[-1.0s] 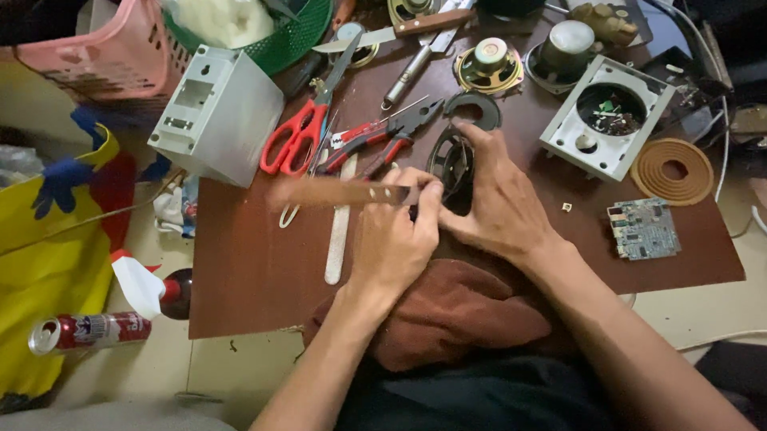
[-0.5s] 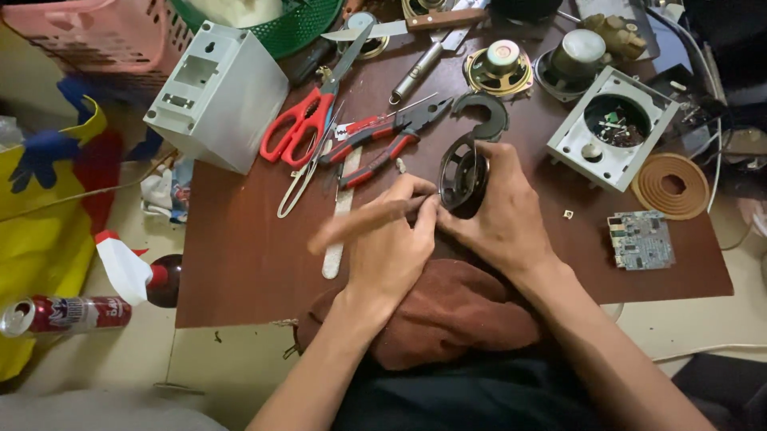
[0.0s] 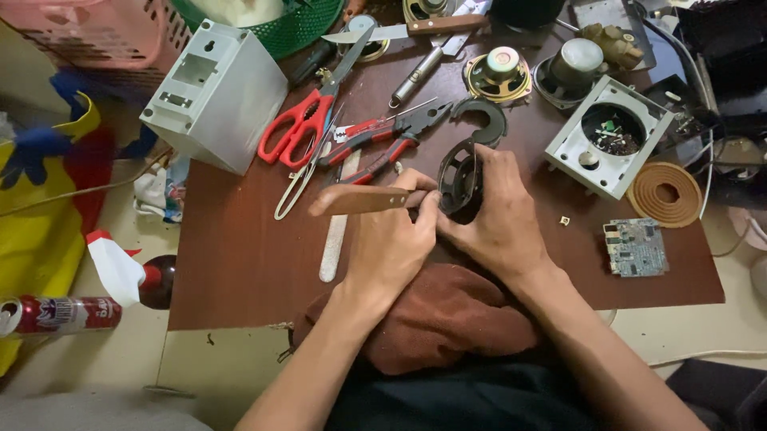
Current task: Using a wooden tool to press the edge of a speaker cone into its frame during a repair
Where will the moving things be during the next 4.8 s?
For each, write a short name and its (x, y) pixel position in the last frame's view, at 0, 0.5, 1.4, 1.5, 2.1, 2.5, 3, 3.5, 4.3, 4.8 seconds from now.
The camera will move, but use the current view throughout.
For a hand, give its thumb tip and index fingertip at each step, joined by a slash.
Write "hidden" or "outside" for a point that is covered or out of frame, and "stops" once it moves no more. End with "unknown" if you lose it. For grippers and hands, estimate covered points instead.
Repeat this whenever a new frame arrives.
wooden-handled knife: (376, 199) (395, 182) (357, 163) (352, 173) (357, 191) (348, 186) (359, 183) (349, 168) (382, 59) (378, 70)
black speaker frame: (460, 178) (462, 179) (465, 166) (467, 165) (464, 162) (463, 162) (461, 168) stops
left hand: (438, 196)/(436, 193) (444, 187)/(436, 184) (432, 181)/(436, 173) (431, 183)/(434, 172) (435, 186)/(439, 183) (436, 192)/(438, 188) (435, 189)/(439, 185) (426, 182)/(430, 177) (432, 169)/(425, 154) (427, 172)/(425, 161)
right hand: (444, 202)/(468, 150) (441, 204)/(470, 151) (443, 199)/(482, 136) (443, 202)/(483, 137) (441, 201)/(476, 136) (437, 198)/(475, 140) (441, 203)/(473, 144) stops

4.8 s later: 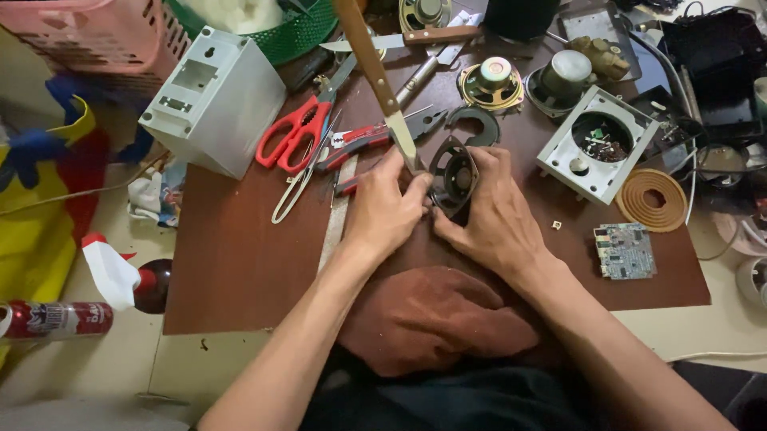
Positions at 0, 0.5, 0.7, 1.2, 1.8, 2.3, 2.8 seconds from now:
wooden-handled knife: (376, 79) (379, 88) (386, 83) (386, 82) (383, 89) (391, 104) (394, 114)
left hand: (424, 178)/(422, 167) (426, 179)/(427, 165) (425, 180)/(427, 167) (430, 184)/(428, 167) (430, 184)/(431, 164) (432, 184)/(432, 174) (431, 187)/(428, 188)

